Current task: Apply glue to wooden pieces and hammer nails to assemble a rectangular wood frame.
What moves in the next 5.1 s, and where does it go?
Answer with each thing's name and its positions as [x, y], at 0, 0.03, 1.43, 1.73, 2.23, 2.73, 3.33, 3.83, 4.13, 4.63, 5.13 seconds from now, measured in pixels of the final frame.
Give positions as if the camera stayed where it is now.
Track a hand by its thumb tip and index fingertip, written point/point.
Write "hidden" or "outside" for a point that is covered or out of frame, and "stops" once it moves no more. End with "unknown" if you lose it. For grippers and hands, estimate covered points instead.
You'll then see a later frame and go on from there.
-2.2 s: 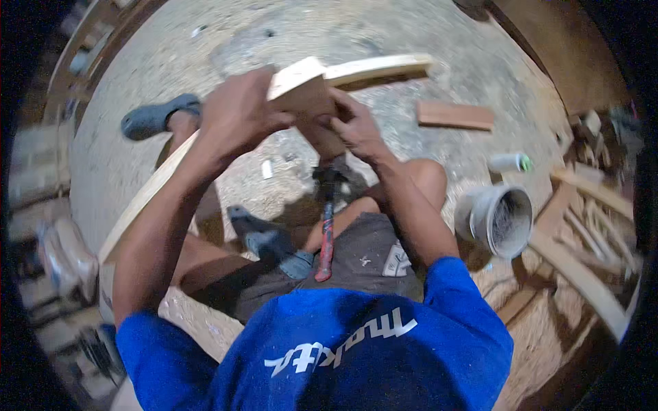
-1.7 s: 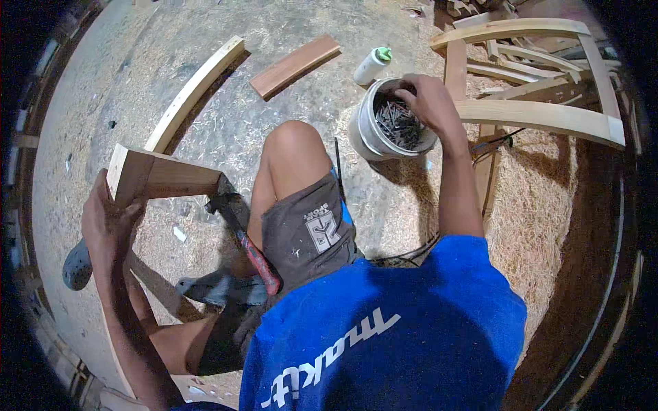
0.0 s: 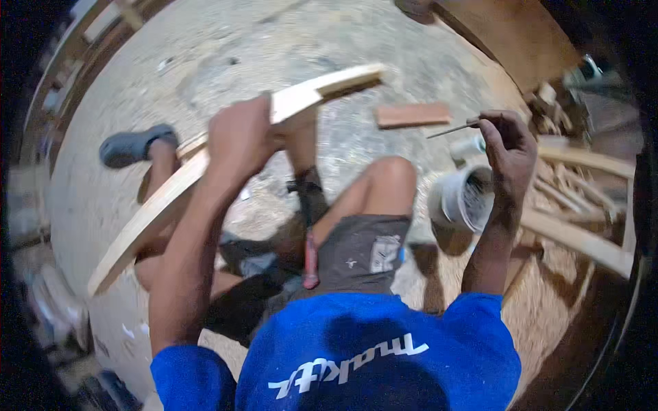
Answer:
long curved pale wooden beam: [187, 180] [183, 182] [179, 191] [179, 191] [177, 192] [167, 189] [168, 192] [168, 195] [161, 192] [152, 204] [153, 203]
long steel nail: [452, 130] [445, 117] [285, 104] [285, 105] [283, 105] [265, 98] [272, 99] [272, 100] [263, 93] [260, 95] [244, 92]
long steel nail: hidden hidden hidden [306, 87] [298, 86] [290, 86] [296, 68] [295, 93] [291, 79] [289, 88] [254, 66]
left hand: [278, 139]/[261, 107] [279, 140]/[261, 112] [286, 130]/[270, 112] [284, 136]/[270, 115] [280, 128]/[267, 113] [281, 127]/[255, 108] [279, 129]/[260, 112] [281, 128]/[257, 112] [280, 124]/[253, 105] [279, 124]/[249, 104] [274, 129]/[251, 112]
right hand: [478, 125]/[479, 117] [467, 112]/[468, 102] [308, 91]/[297, 70] [326, 79]/[312, 72] [303, 85]/[303, 75] [298, 68]/[316, 66] [327, 46]/[313, 38] [288, 62]/[295, 64] [293, 53]/[293, 56] [291, 54]/[281, 44] [270, 146]/[305, 109]

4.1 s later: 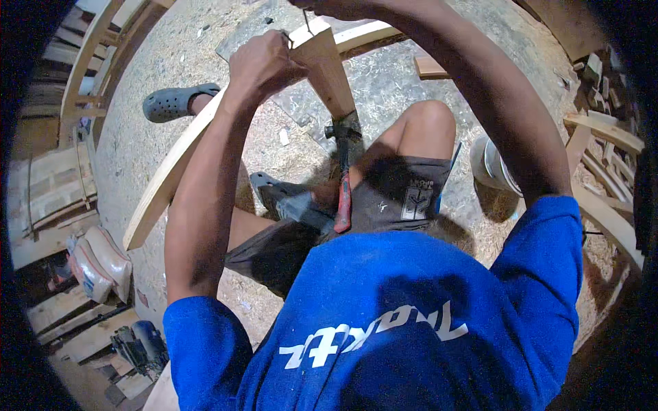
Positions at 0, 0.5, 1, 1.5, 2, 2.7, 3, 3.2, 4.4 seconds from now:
long curved pale wooden beam: [195, 134] [187, 145] [187, 142] [196, 130] [193, 132] [203, 130] [206, 131] stops
short tan wooden block: [332, 87] [337, 92] [327, 78] [324, 76] [331, 86] stops
claw hammer with red and black handle: [343, 178] [343, 178] [343, 178] [343, 178] [345, 179] [508, 43] [222, 19] outside [324, 41]
long steel nail: [289, 40] [286, 42] [271, 40] [277, 40] [285, 37] [295, 33] [301, 36] [301, 35] [310, 41]
long steel nail: [306, 22] [308, 31] [277, 18] [291, 23] [298, 19] [307, 13] [316, 20] [314, 18] hidden
left hand: [307, 66]/[280, 52] [307, 67]/[277, 51] [302, 71]/[280, 58] [311, 71]/[286, 54] [293, 68]/[274, 44] [300, 67]/[286, 54] [311, 67]/[286, 52] [300, 72]/[290, 60] [315, 68]/[294, 51]
right hand: outside/[305, 1] [304, 0]/outside [301, 88]/[331, 51] [307, 79]/[335, 50] [342, 166]/[349, 149] outside outside outside [376, 43]/[362, 12]

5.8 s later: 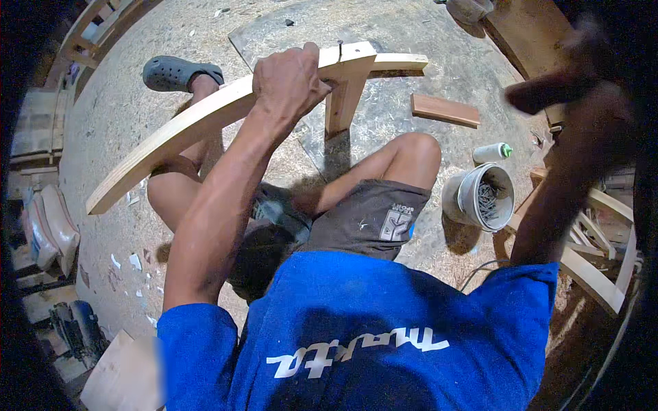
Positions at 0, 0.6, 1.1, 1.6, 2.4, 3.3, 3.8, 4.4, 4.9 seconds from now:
long curved pale wooden beam: [216, 108] [211, 115] [213, 113] [173, 105] [162, 124] [224, 141] [203, 112] stops
short tan wooden block: [343, 103] [346, 105] [349, 105] [349, 88] [98, 23] [136, 160] stops
short reddish wooden block: [445, 110] [445, 110] [445, 110] [445, 110] [445, 110] [435, 93] [357, 85] [306, 66] [246, 84]
claw hammer with red and black handle: [555, 87] [408, 61] [451, 66] [444, 257] [435, 252] stops
white glue bottle with green cap: [491, 153] [491, 153] [491, 153] [491, 153] [491, 153] [491, 153] [491, 153] [479, 145] [438, 66]
left hand: [324, 81]/[304, 66] [334, 85]/[314, 68] [335, 87]/[319, 72] [316, 46]/[273, 39] [67, 91]/[70, 84] [117, 199]/[124, 206] [356, 96]/[351, 87] [309, 100]/[304, 86] [199, 140]/[219, 110]
right hand: [562, 50]/[578, 38] [431, 89]/[423, 66] [463, 124]/[468, 89] [438, 271]/[448, 262] [263, 198]/[260, 135] [424, 101]/[425, 87] [402, 72]/[383, 58] [486, 156]/[492, 146] [457, 69]/[442, 63]

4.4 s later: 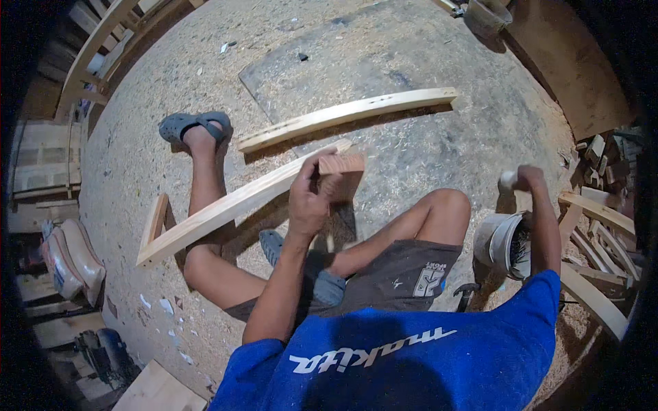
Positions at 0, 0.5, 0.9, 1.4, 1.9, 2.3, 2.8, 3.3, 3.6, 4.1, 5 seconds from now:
long curved pale wooden beam: [236, 202] [236, 202] [236, 202] [236, 202] [236, 202] [236, 202] [236, 202] [230, 194] [211, 168] [225, 135] [248, 139]
short tan wooden block: [155, 221] [155, 221] [155, 221] [155, 221] [155, 221] [155, 221] [155, 221] [150, 224] [144, 222] [132, 218] [141, 216]
short reddish wooden block: [340, 177] [277, 209] [337, 194] [349, 199] [350, 196] [333, 207] [373, 184] [426, 171] [403, 170] [351, 147] [334, 142]
white glue bottle with green cap: [510, 181] [479, 128] [418, 169] [387, 185] [439, 151] [490, 173] [508, 175] stops
left hand: [339, 176]/[331, 154] [225, 227]/[240, 185] [356, 200]/[341, 176] [369, 201]/[357, 176] [371, 208]/[359, 175] [352, 217]/[341, 190] [391, 191]/[371, 166] [317, 158]/[310, 145] [285, 133]/[281, 123] [293, 125]/[282, 91] [305, 121]/[305, 92]
right hand: [516, 189]/[521, 177] [497, 122]/[478, 109] [500, 143]/[422, 99] [474, 163]/[398, 140] [484, 131]/[443, 120] [498, 187]/[502, 171] [444, 181]/[437, 146] [448, 176]/[452, 157] [416, 176]/[414, 157] [358, 153]/[356, 126] [340, 138]/[341, 120]

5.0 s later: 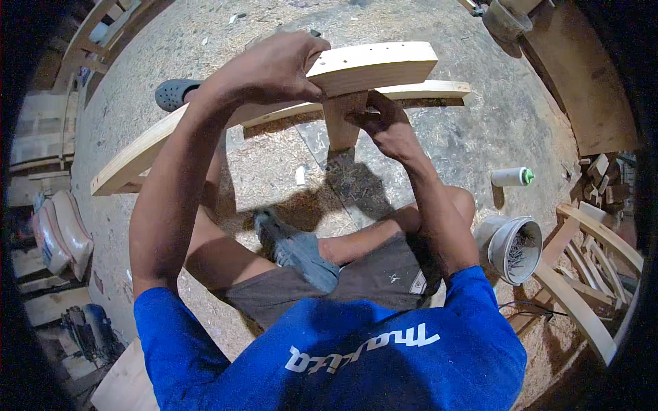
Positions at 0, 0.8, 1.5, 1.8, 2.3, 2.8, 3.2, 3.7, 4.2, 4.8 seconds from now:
long curved pale wooden beam: [252, 108] [258, 97] [265, 97] [265, 95] [265, 98] [243, 101] [244, 100] [247, 98] stops
short tan wooden block: [130, 187] [137, 188] [138, 184] [140, 185] [143, 187] [131, 196] [132, 197] [135, 196] [134, 196] [141, 195]
left hand: [317, 95]/[320, 64] [317, 104]/[324, 64] [320, 106]/[321, 73] [323, 108]/[323, 74] [320, 109]/[322, 75] [303, 101]/[301, 60] [306, 102]/[309, 57] [302, 99]/[311, 56] [300, 96]/[305, 54] [305, 101]/[312, 64]
right hand: [350, 117]/[353, 99] [351, 121]/[351, 102] [350, 123]/[351, 107] [351, 122]/[353, 109] [350, 125]/[352, 107] [536, 227]/[539, 223] [521, 246]/[525, 248] [547, 241]/[546, 241] [519, 241]/[518, 237] [536, 255]/[536, 253]

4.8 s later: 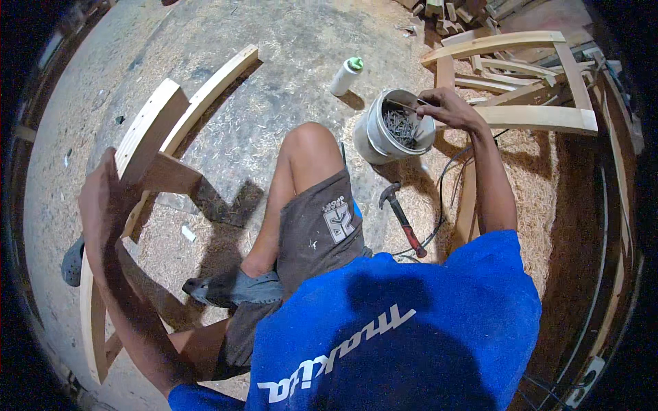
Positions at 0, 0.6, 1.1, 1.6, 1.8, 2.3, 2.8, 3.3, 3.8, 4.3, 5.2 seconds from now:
long curved pale wooden beam: [101, 221] [107, 246] [107, 243] [106, 246] [107, 246] [107, 244] [102, 243] [104, 242] [103, 243] [97, 250] [94, 245]
short reddish wooden block: [171, 175] [160, 186] [159, 186] [157, 187] [158, 187] [159, 187] [157, 190] [160, 188] [159, 189] [165, 187] [168, 178]
claw hammer with red and black handle: [402, 219] [402, 219] [402, 219] [402, 219] [402, 219] [402, 219] [402, 219] [402, 219] [402, 219] [402, 219] [409, 205]
long steel nail: [403, 105] [205, 70] [109, 148] [118, 161] [118, 161] [119, 165] [128, 157] [135, 152] [133, 150] [128, 149] [121, 148]
long steel nail: hidden hidden hidden hidden hidden hidden hidden [134, 145] hidden hidden [130, 129]
left hand: [129, 188]/[113, 158] [139, 175]/[122, 164] [136, 171]/[126, 158] [139, 174]/[125, 164] [139, 174]/[126, 165] [143, 177]/[129, 160] [131, 177]/[124, 165] [141, 177]/[125, 161] [137, 178]/[125, 165] [138, 176]/[124, 169] [139, 176]/[118, 148]
right hand: [419, 113]/[419, 112] [219, 108]/[199, 35] [120, 152]/[92, 131] [128, 150]/[117, 128] [123, 147]/[118, 119] [125, 155]/[111, 136] [144, 158]/[113, 152] [146, 129]/[143, 126] [127, 135]/[129, 132] [128, 159]/[101, 151] [414, 214]/[413, 201]

